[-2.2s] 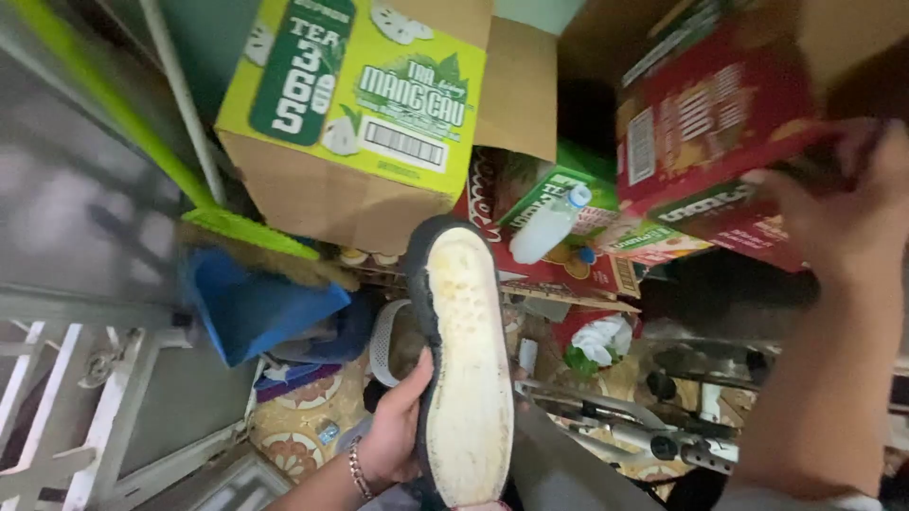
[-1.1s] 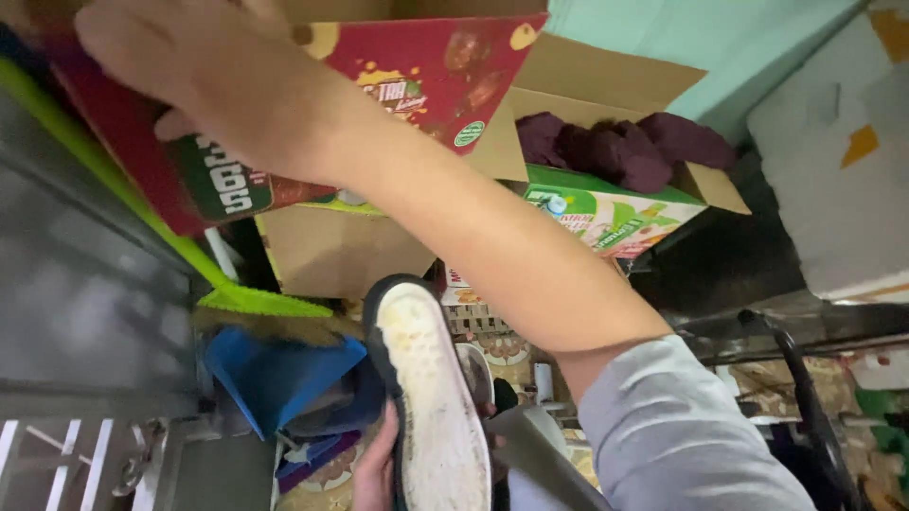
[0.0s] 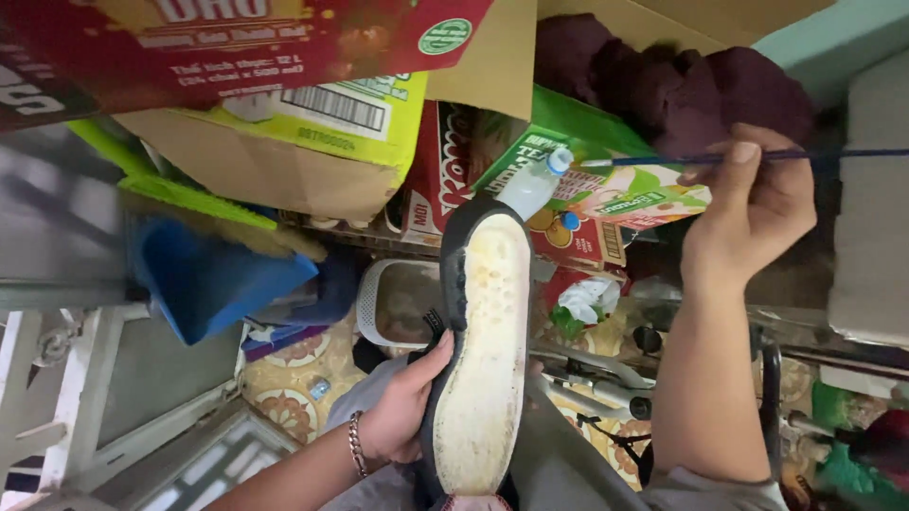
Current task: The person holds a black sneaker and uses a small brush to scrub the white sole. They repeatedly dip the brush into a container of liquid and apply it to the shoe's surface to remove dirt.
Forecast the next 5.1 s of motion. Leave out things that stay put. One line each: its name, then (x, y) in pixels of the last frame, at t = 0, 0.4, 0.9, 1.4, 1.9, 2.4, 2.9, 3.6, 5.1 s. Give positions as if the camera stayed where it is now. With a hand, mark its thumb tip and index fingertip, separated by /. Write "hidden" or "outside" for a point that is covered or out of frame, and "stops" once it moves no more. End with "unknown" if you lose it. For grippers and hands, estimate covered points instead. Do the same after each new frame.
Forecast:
black sneaker with white sole: (483, 352) (497, 345) (501, 343) (504, 340) (504, 338) (504, 335) (508, 332) (517, 339) (511, 341)
small blue-handled brush: (739, 158) (692, 130) (644, 112) (618, 113) (642, 104) (698, 105) (695, 148) (648, 248) (639, 291)
left hand: (451, 332)/(518, 347) (467, 328)/(513, 328) (467, 332)/(512, 328) (471, 332)/(522, 332) (464, 327)/(522, 336) (465, 325)/(518, 329) (469, 323)/(520, 327) (479, 336)/(533, 345) (476, 340)/(519, 332)
right hand: (749, 147)/(738, 135) (692, 123)/(681, 120) (618, 115)/(607, 120) (592, 120)/(583, 122) (622, 102)/(609, 102) (747, 86)/(718, 89) (760, 145)/(747, 151) (644, 243)/(658, 243) (638, 292)/(678, 299)

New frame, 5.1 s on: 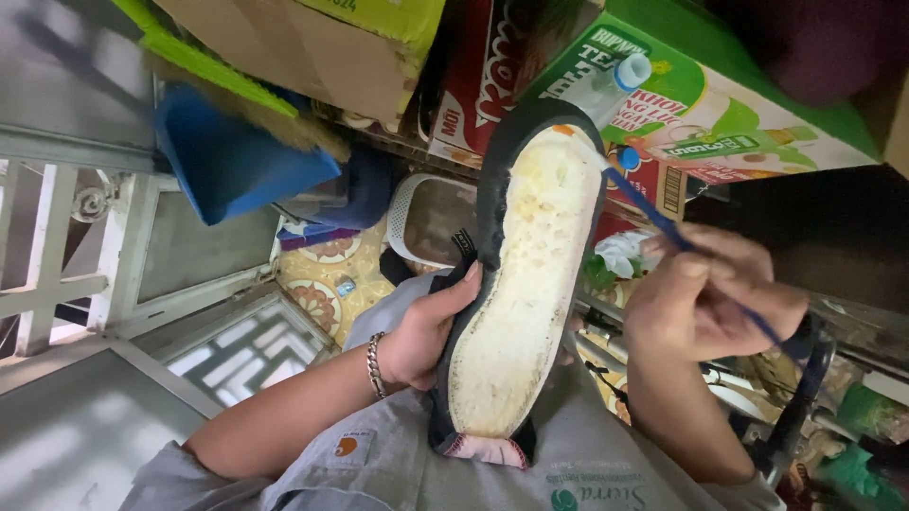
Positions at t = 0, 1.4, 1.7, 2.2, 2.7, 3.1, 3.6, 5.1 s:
black sneaker with white sole: (521, 281) (521, 285) (520, 290) (520, 297) (515, 297) (506, 296) (506, 292) (522, 293)
small blue-handled brush: (689, 253) (701, 300) (700, 299) (693, 320) (840, 144) (811, 40) (705, 14) (748, 195)
left hand: (481, 272)/(534, 273) (486, 277)/(533, 274) (487, 280)/(539, 287) (488, 282)/(538, 293) (483, 277)/(532, 288) (477, 280)/(531, 287) (473, 275)/(532, 292) (486, 274)/(544, 293)
right hand: (687, 254)/(738, 272) (675, 320)/(691, 312) (671, 301)/(693, 301) (664, 333)/(690, 321) (888, 141)/outside (818, 18)/outside (662, 30)/(693, 15) (735, 185)/(757, 196)

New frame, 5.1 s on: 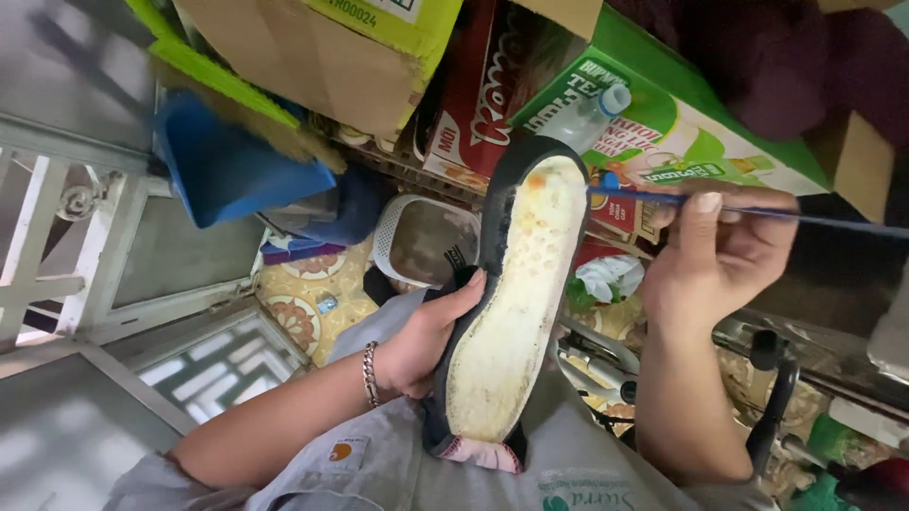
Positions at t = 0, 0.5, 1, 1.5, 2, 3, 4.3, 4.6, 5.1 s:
black sneaker with white sole: (513, 298) (514, 303) (511, 305) (504, 301) (499, 292) (482, 291) (504, 295) stops
small blue-handled brush: (717, 207) (684, 245) (678, 279) (684, 303) (774, 263) (665, 70) (733, 222) (706, 291) (712, 319)
left hand: (481, 277)/(533, 299) (481, 280)/(533, 298) (480, 282)/(540, 304) (477, 276)/(530, 291) (464, 260)/(521, 284) (451, 259)/(507, 285) (477, 265)/(526, 276) stops
right hand: (706, 197)/(725, 208) (688, 247)/(719, 262) (666, 276)/(703, 285) (658, 291)/(691, 293) (737, 228)/(756, 247) (629, 70)/(647, 81) (704, 207)/(726, 209) (666, 275)/(693, 278) (659, 301)/(679, 296)

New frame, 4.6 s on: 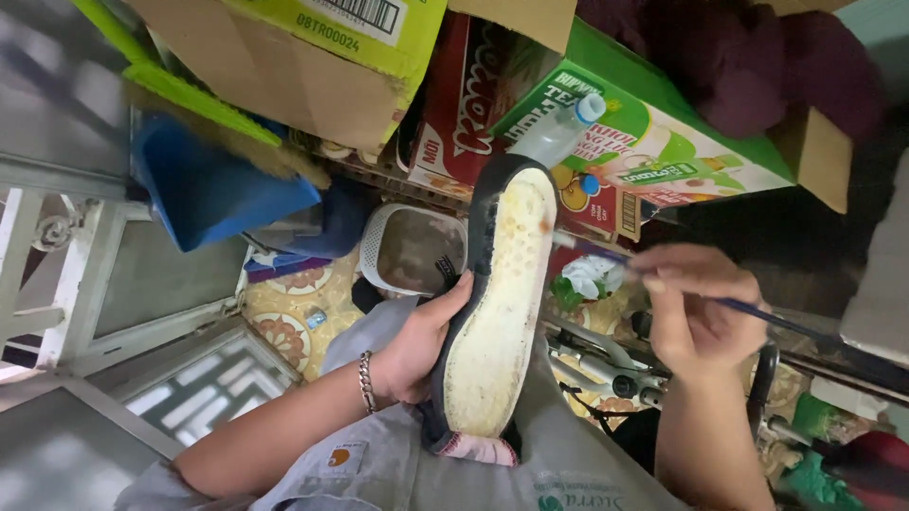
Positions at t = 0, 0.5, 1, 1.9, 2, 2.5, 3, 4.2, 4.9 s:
black sneaker with white sole: (497, 305) (497, 310) (500, 304) (503, 294) (499, 297) (500, 291) (496, 291) (477, 284) (490, 286)
small blue-handled brush: (689, 290) (696, 316) (741, 305) (719, 262) (726, 276) (732, 264) (725, 287) (661, 61) (771, 80)
left hand: (468, 278)/(512, 285) (472, 281)/(512, 286) (473, 276)/(510, 277) (484, 258)/(532, 285) (482, 258)/(528, 286) (474, 263)/(534, 283) (468, 256)/(535, 291) (456, 264)/(493, 274) (462, 268)/(504, 269)
right hand: (651, 276)/(676, 278) (646, 302)/(664, 296) (665, 273)/(683, 276) (667, 235)/(678, 248) (656, 253)/(670, 263) (689, 250)/(707, 254) (659, 263)/(672, 262) (599, 89)/(620, 88) (749, 58)/(757, 74)

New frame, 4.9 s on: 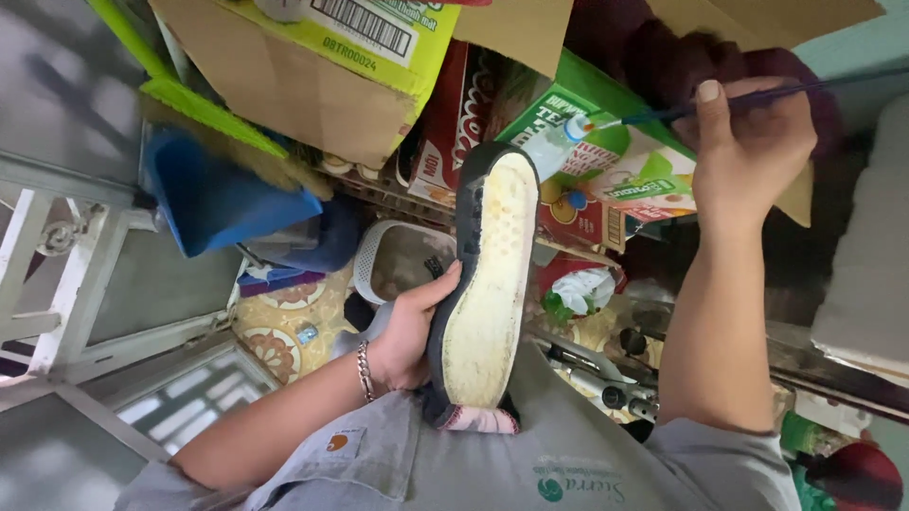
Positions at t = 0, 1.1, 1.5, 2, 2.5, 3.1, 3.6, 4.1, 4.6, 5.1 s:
black sneaker with white sole: (487, 284) (501, 292) (495, 291) (488, 291) (477, 287) (468, 280) (470, 277) (485, 275) (497, 283) (504, 277)
small blue-handled brush: (731, 101) (667, 273) (669, 294) (676, 301) (765, 175) (647, 81) (697, 79) (748, 119) (695, 219) (711, 255)
left hand: (461, 266)/(499, 269) (488, 269)/(525, 276) (475, 269)/(508, 281) (480, 271)/(511, 266) (445, 252)/(518, 281) (440, 246)/(507, 268) (442, 245)/(509, 267) (457, 246)/(516, 272) (471, 249)/(532, 280) (473, 256)/(511, 269)
right hand: (711, 82)/(720, 97) (628, 259)/(648, 272) (614, 282)/(638, 290) (614, 284)/(636, 295) (743, 160)/(779, 173) (630, 80)/(635, 85) (708, 63)/(700, 73) (745, 104)/(774, 118) (674, 209)/(697, 220) (680, 249)/(710, 258)

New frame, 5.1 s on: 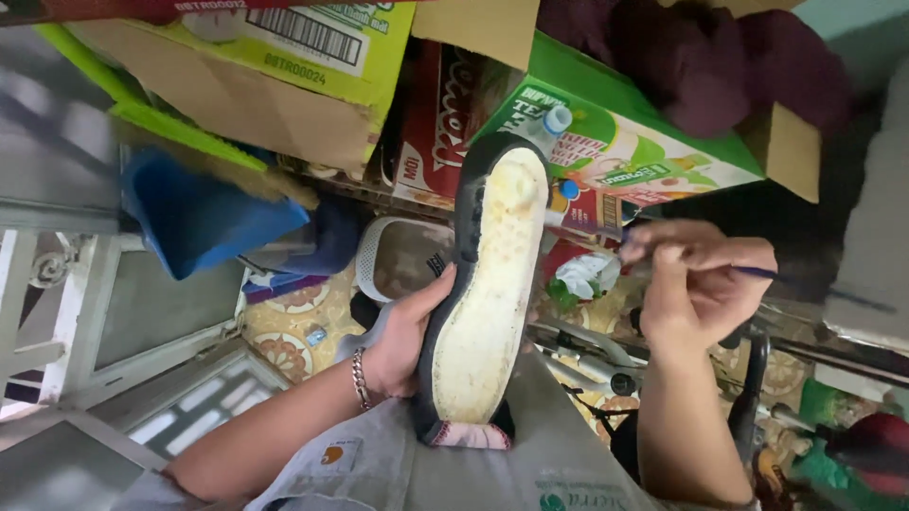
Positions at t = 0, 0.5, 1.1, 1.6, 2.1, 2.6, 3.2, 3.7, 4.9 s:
black sneaker with white sole: (487, 287) (490, 287) (476, 286) (468, 284) (451, 290) (447, 292) (457, 294) (465, 287) (465, 286)
small blue-handled brush: (696, 260) (671, 256) (662, 333) (680, 291) (676, 96) (607, 84) (710, 96) (658, 252) (582, 383)
left hand: (452, 269)/(495, 277) (456, 265)/(520, 289) (441, 269)/(482, 271) (433, 274)/(478, 283) (415, 288)/(460, 292) (406, 289)/(456, 298) (417, 285)/(468, 290) (422, 274)/(479, 293) (424, 278)/(476, 299)
right hand: (662, 255)/(695, 263) (652, 264)/(680, 275) (631, 322)/(649, 339) (664, 272)/(692, 301) (651, 81)/(680, 85) (575, 97)/(587, 95) (725, 82)/(751, 80) (675, 226)/(694, 237) (596, 379)/(608, 395)

